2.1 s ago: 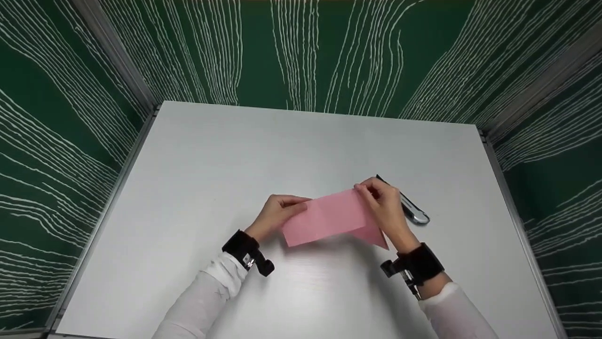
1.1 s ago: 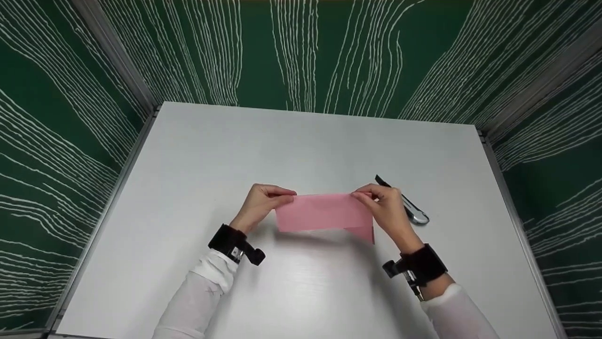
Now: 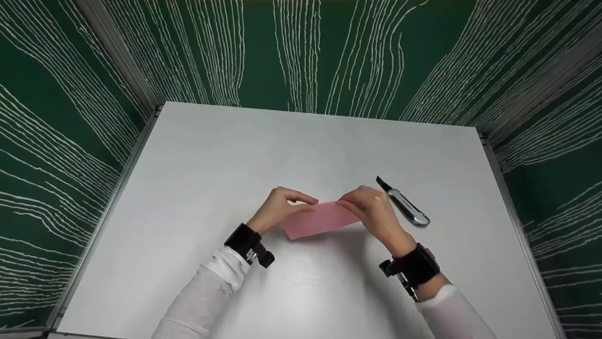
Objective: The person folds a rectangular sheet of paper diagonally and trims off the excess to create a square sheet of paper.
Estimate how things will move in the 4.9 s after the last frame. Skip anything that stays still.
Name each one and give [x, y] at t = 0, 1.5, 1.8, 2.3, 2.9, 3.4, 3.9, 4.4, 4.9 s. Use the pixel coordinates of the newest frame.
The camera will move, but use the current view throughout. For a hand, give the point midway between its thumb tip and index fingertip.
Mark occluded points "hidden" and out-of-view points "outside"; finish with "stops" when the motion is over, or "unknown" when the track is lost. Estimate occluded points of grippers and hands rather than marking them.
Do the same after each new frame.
pink sheet of paper: [322, 219] [335, 215] [336, 216] [325, 224] [337, 213] [330, 207] [330, 202] [322, 203] [321, 210]
left hand: [328, 204] [308, 209] [310, 210] [345, 205] [316, 202] [302, 182] [311, 175] [300, 164] [336, 214]
right hand: [351, 202] [369, 193] [368, 194] [351, 203] [372, 193] [374, 195] [374, 193] [365, 202] [359, 220]

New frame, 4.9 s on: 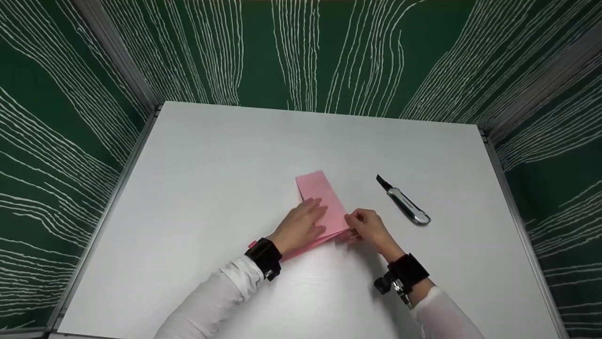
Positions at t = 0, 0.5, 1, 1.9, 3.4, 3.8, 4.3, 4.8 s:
pink sheet of paper: [321, 209] [325, 215] [327, 217] [329, 213] [332, 214] [333, 215] [333, 215] [326, 204]
left hand: [336, 213] [340, 236] [340, 241] [337, 237] unknown
right hand: [359, 219] [362, 237] [353, 221] [350, 195] [359, 232] [363, 252] [365, 257] [403, 215]

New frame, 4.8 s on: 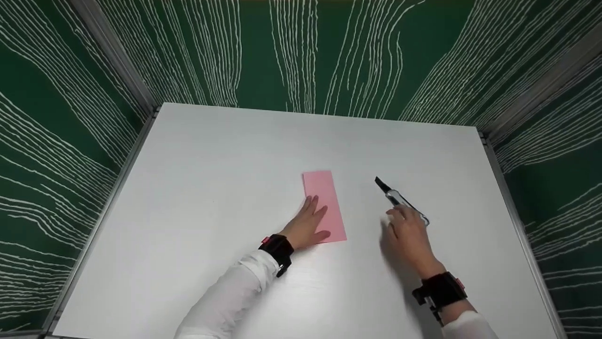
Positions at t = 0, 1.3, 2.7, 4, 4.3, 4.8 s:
pink sheet of paper: [325, 206] [322, 204] [315, 199] [312, 199] [314, 199] [316, 202]
silver and black utility knife: [402, 202] [390, 205] [372, 233] [376, 228] [375, 226] [371, 224]
left hand: [339, 217] [342, 226] [342, 221] [348, 223] [347, 225] [346, 231]
right hand: [401, 217] [406, 205] [380, 231] [383, 224] [381, 222] [376, 220]

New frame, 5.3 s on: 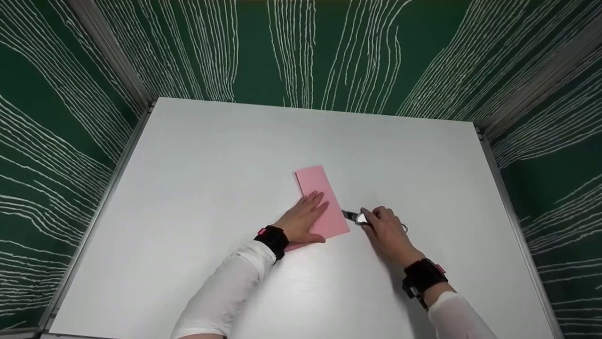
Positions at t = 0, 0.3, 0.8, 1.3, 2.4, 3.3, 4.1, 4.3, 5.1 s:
pink sheet of paper: [321, 208] [321, 209] [324, 212] hidden [328, 223] [329, 224] hidden hidden hidden
silver and black utility knife: [369, 219] [369, 220] [367, 218] [366, 214] [365, 213] [363, 207] [364, 203] [364, 204] [387, 200]
right hand: [375, 216] [374, 216] [372, 213] [370, 208] [371, 206] [369, 199] [371, 197] [371, 198] [396, 194]

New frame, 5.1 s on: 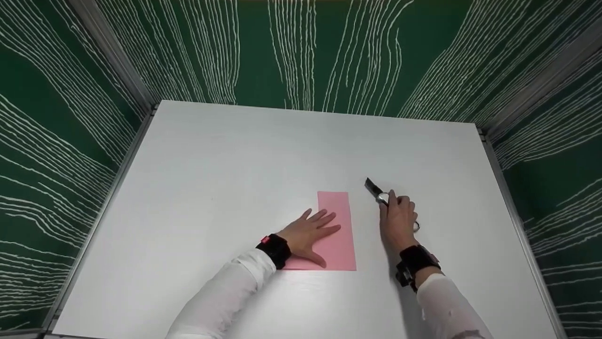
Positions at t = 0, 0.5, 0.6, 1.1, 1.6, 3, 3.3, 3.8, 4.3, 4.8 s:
pink sheet of paper: hidden [330, 225] [329, 223] [329, 209] [328, 207] [324, 211] [320, 206] stops
silver and black utility knife: [388, 202] [397, 201] [399, 201] [401, 202] [407, 207] stops
pink paper strip: hidden hidden hidden hidden hidden [352, 214] [361, 219] [369, 220] stops
right hand: [398, 195] [407, 198] [409, 199] [411, 198] [376, 198] [364, 223] [375, 224] [358, 215] [353, 202] [349, 197]

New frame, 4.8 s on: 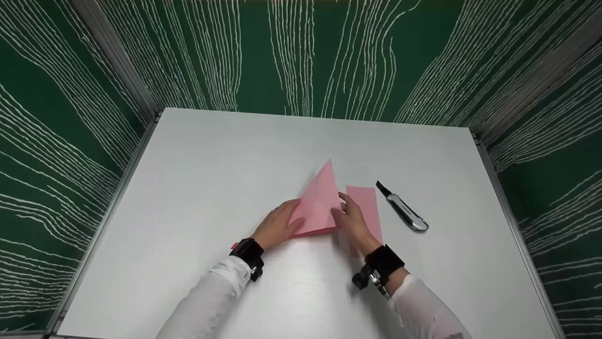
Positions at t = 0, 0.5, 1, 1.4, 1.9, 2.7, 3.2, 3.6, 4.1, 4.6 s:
pink sheet of paper: [318, 206] [313, 202] [318, 204] [314, 205] [302, 211] [303, 217] stops
left hand: [314, 208] [311, 202] [311, 198] [305, 195] [300, 210] [305, 218] [308, 218] [311, 220] [304, 210] [299, 217]
right hand: [348, 199] [345, 191] [346, 193] [349, 202] [345, 214] [347, 217] [330, 220] [328, 219] [328, 212] [331, 203]

